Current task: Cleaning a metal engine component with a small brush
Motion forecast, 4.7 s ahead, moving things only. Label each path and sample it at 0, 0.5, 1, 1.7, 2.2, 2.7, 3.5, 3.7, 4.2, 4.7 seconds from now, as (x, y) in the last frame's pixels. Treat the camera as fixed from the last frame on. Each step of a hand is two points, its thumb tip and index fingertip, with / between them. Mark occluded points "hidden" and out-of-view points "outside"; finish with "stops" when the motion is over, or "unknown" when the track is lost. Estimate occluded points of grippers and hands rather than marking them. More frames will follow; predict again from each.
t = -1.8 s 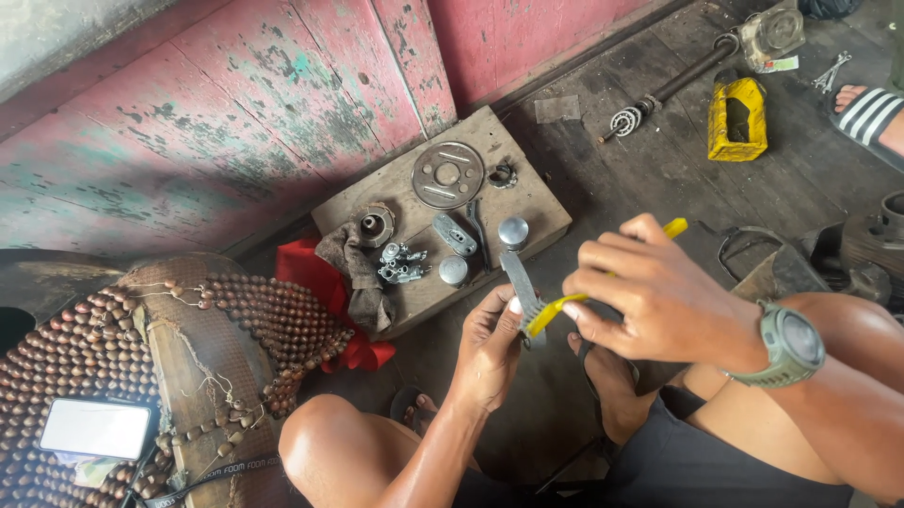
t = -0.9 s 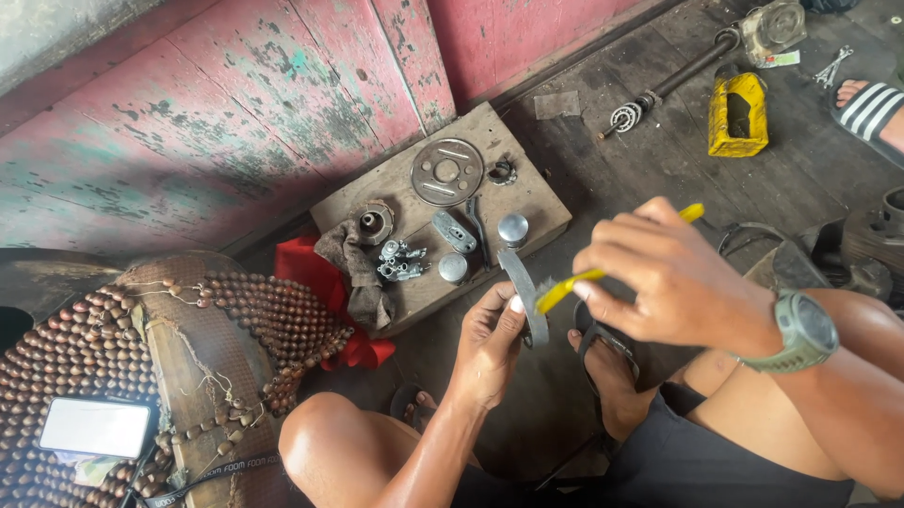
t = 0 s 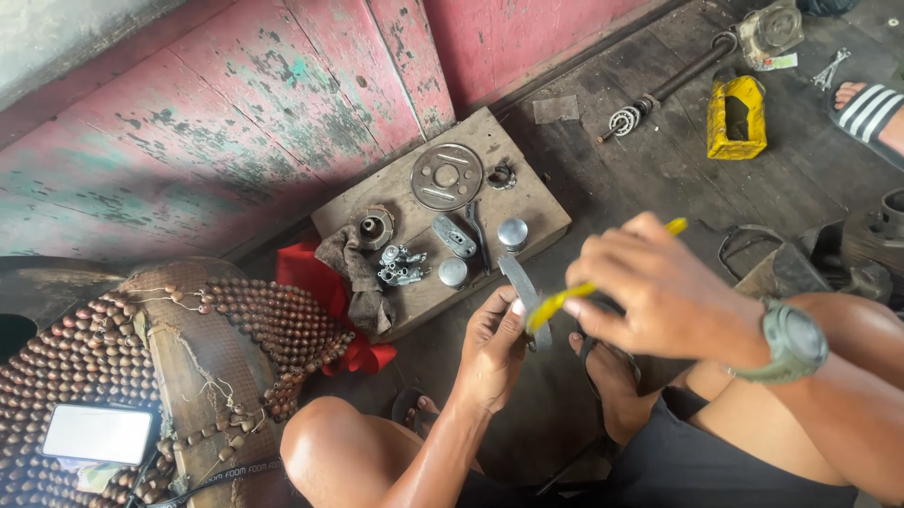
curved gray metal part: (525, 292) (524, 297) (527, 297) (517, 291) (514, 287) (511, 285) (506, 282) (504, 284) (512, 285) (518, 287)
small yellow brush: (586, 288) (594, 279) (583, 275) (552, 263) (548, 280) (547, 286) (559, 246) (550, 250) (566, 273) (573, 272)
left hand: (524, 312)/(535, 298) (521, 308)/(533, 298) (520, 306)/(533, 295) (503, 291)/(522, 289) (502, 291)/(518, 283) (498, 292)/(515, 281) (500, 290)/(510, 275) (496, 293)/(507, 277) (506, 297)/(516, 278) (512, 300)/(521, 281)
right hand: (576, 304)/(576, 286) (579, 291)/(588, 279) (578, 291)/(575, 270) (562, 268)/(542, 257) (566, 284)/(542, 272) (562, 285)/(538, 279) (582, 261)/(549, 235) (569, 264)/(537, 238) (576, 288)/(567, 267) (583, 286)/(576, 264)

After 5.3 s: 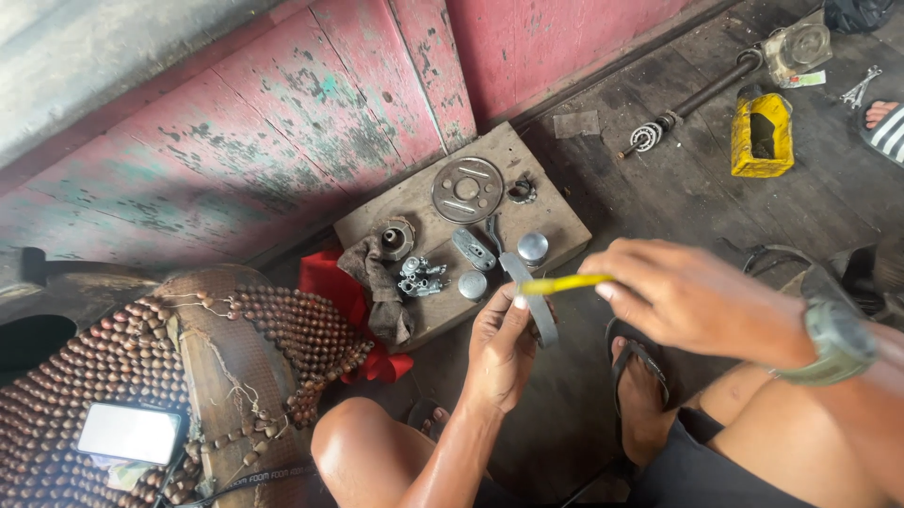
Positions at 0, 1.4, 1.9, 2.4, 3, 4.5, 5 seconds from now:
curved gray metal part: (533, 296) (621, 284) (552, 291) (549, 293) (534, 308) (535, 315) (534, 324)
small yellow brush: (586, 279) hidden (603, 286) (588, 262) (580, 293) (582, 322) (587, 295)
left hand: (526, 302)/(536, 287) (607, 293)/(619, 291) (542, 294)/(558, 286) (536, 299)/(547, 286) (526, 306)/(537, 303) (530, 327)/(541, 331) (528, 332)/(541, 327)

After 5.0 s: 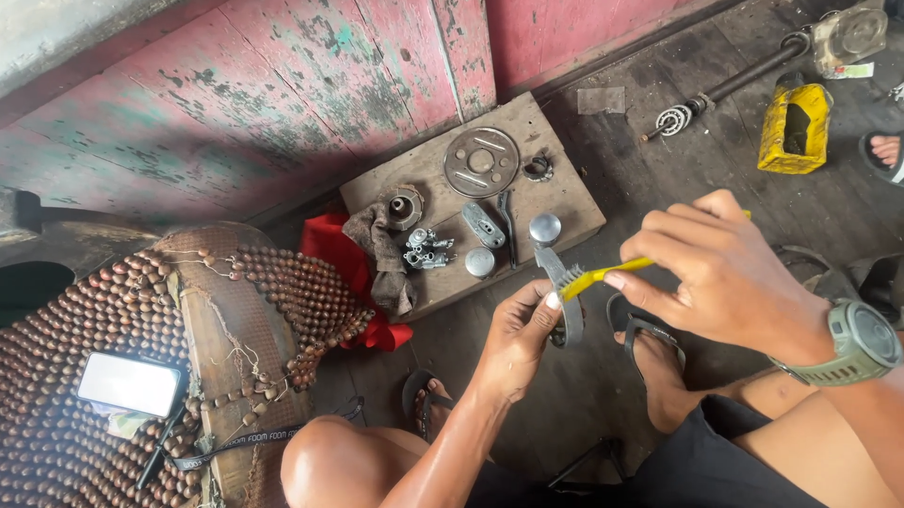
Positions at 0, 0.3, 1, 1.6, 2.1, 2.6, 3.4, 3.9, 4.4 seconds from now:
curved gray metal part: (566, 294) (559, 295) (532, 292) (536, 294) (552, 303) (551, 300) (550, 296) (555, 297) (551, 290)
small yellow brush: (631, 265) (623, 264) (576, 298) (585, 316) (614, 287) (609, 295) (596, 310) (623, 270) (607, 292)
left hand: (560, 301)/(573, 297) (551, 303)/(562, 298) (529, 304)/(542, 295) (534, 311)/(547, 305) (548, 321)/(557, 320) (549, 317)/(558, 317) (545, 313)/(558, 309) stops
right hand: (611, 286)/(629, 271) (599, 285)/(614, 272) (575, 308)/(576, 290) (580, 316)/(595, 308) (600, 302)/(610, 291) (602, 305)/(611, 295) (596, 317)/(602, 304) (612, 286)/(623, 279) (602, 296)/(613, 286)

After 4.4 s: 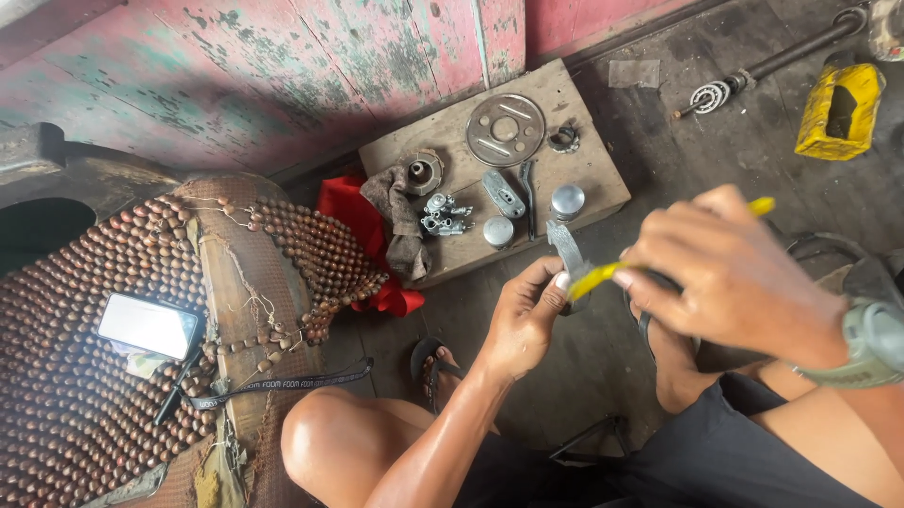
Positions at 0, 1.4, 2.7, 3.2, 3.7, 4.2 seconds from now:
small yellow brush: (633, 265) (626, 277) (624, 285) (656, 247) (632, 273) (635, 266)
left hand: (569, 281)/(581, 280) (570, 285)/(587, 285) (570, 286)/(577, 250) stops
right hand: (627, 269)/(639, 259) (621, 286)/(633, 278) (620, 288)/(630, 276) (637, 263)/(650, 255) (628, 277)/(639, 268) (631, 279)/(639, 267)

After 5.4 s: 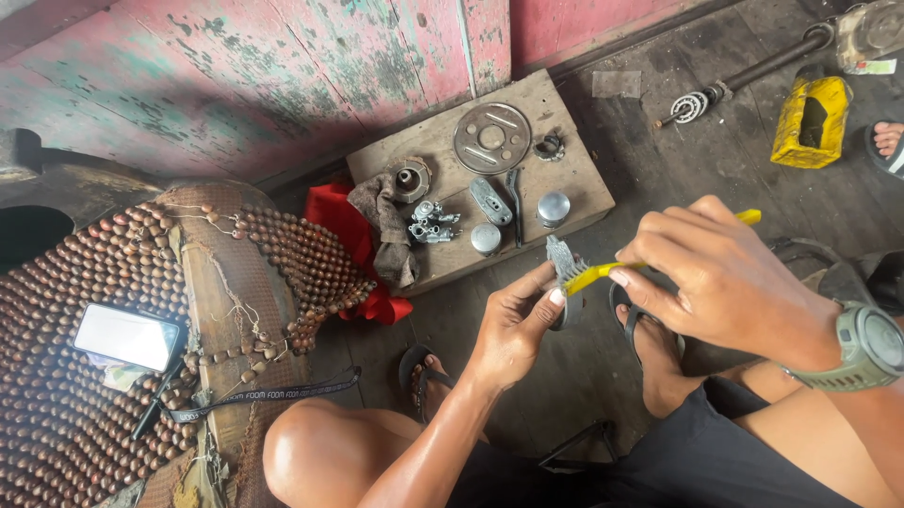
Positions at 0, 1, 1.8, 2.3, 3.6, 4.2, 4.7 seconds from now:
small yellow brush: (630, 264) (628, 269) (632, 270) (632, 271) (625, 288) stops
right hand: (620, 278)/(632, 268) (617, 281)/(627, 271) (622, 284)/(632, 272) (622, 284)/(633, 273) (619, 296)/(627, 283) stops

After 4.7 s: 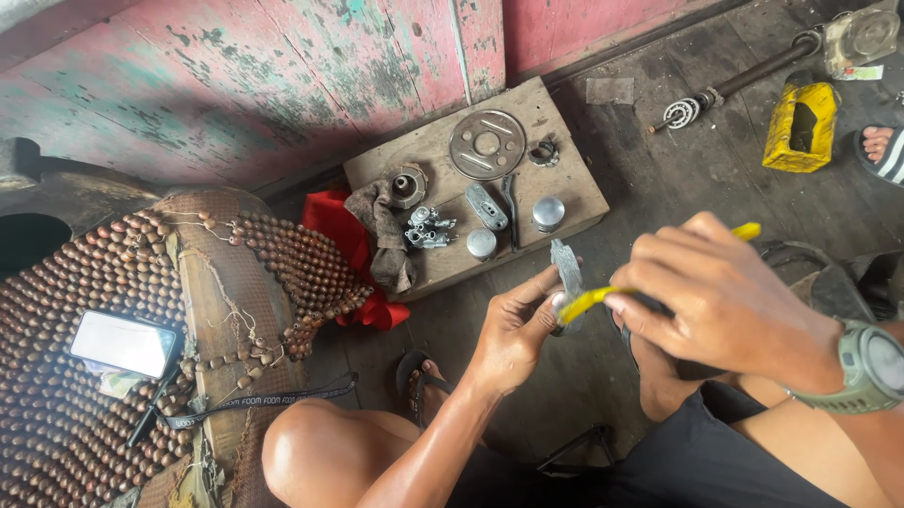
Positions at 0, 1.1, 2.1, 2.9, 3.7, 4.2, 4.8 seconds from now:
curved gray metal part: (569, 278) (580, 286) (573, 285) (558, 275) (537, 270) stops
small yellow brush: (624, 291) (644, 285) (622, 300) (623, 271) (603, 266) (605, 277) (604, 276)
left hand: (565, 304)/(571, 266) (572, 310)/(578, 275) (567, 311)/(572, 273) (553, 300)/(559, 258) (533, 294)/(530, 257) stops
right hand: (619, 298)/(625, 287) (634, 300)/(640, 290) (619, 305)/(624, 295) (612, 284)/(618, 272) (596, 279)/(599, 267) (597, 287)/(601, 278) (597, 283)/(600, 275)

